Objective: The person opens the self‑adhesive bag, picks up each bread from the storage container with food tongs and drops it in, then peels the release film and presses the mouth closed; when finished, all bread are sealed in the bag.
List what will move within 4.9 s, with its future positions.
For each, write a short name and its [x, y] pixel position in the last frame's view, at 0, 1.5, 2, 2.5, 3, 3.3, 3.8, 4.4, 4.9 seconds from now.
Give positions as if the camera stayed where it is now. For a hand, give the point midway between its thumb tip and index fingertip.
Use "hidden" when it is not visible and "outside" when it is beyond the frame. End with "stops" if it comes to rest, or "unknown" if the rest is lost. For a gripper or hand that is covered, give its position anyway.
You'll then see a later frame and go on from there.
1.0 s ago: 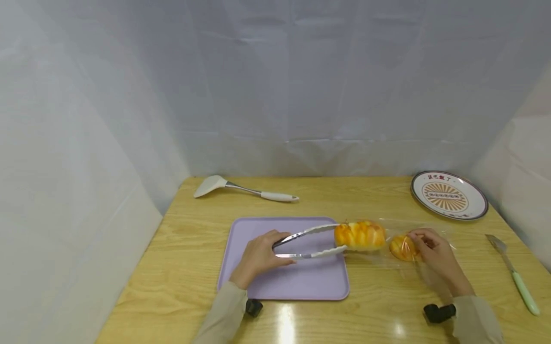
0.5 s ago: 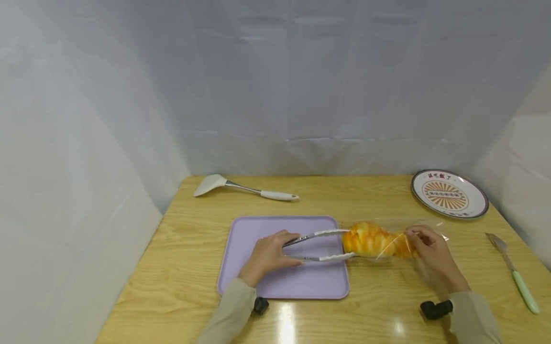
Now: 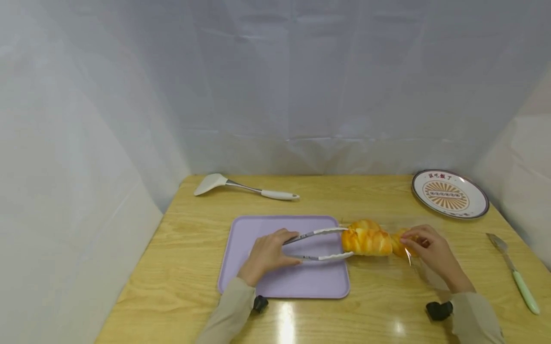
metal tongs with white tips: [310, 247] [313, 252] [319, 253] [322, 255] [289, 249] [248, 250] [192, 250] [173, 253] [172, 255]
long braided bread loaf: [367, 243] [372, 250] [376, 249] [379, 256] stops
left hand: [293, 247] [296, 251] [303, 252] [304, 253] [270, 252] [232, 254] [186, 256] [170, 259] [166, 261]
right hand: [390, 237] [384, 244] [381, 242] [381, 244] stops

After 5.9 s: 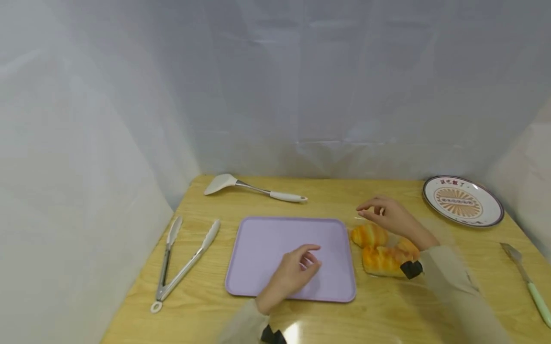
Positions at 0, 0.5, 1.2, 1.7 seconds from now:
clear self-adhesive plastic bag: [405, 250] [405, 250] [400, 251] [389, 242]
long braided bread loaf: [386, 261] [386, 261] [386, 261] [378, 252]
striped croissant bread: [368, 236] [368, 236] [368, 236] [374, 224]
left hand: [311, 253] [363, 275] [362, 276] [352, 254]
right hand: [349, 211] [345, 213] [348, 223] [363, 202]

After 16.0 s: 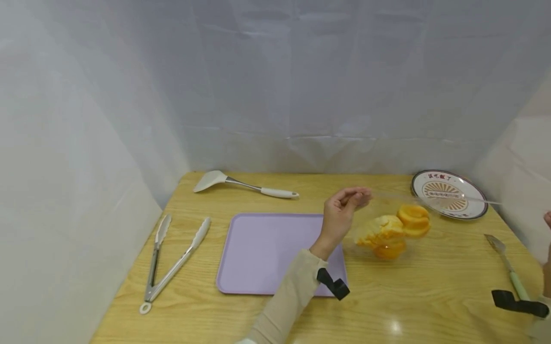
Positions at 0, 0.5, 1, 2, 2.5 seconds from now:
clear self-adhesive plastic bag: [396, 224] [391, 221] [375, 217] [372, 221] [382, 232]
long braided bread loaf: [380, 231] [378, 229] [369, 231] [373, 236] [381, 245]
striped croissant bread: [414, 221] [409, 215] [379, 202] hidden hidden
thin clear release film strip: hidden [515, 221] [455, 262] hidden hidden
left hand: [355, 191] [351, 189] [351, 191] [360, 195] [377, 206]

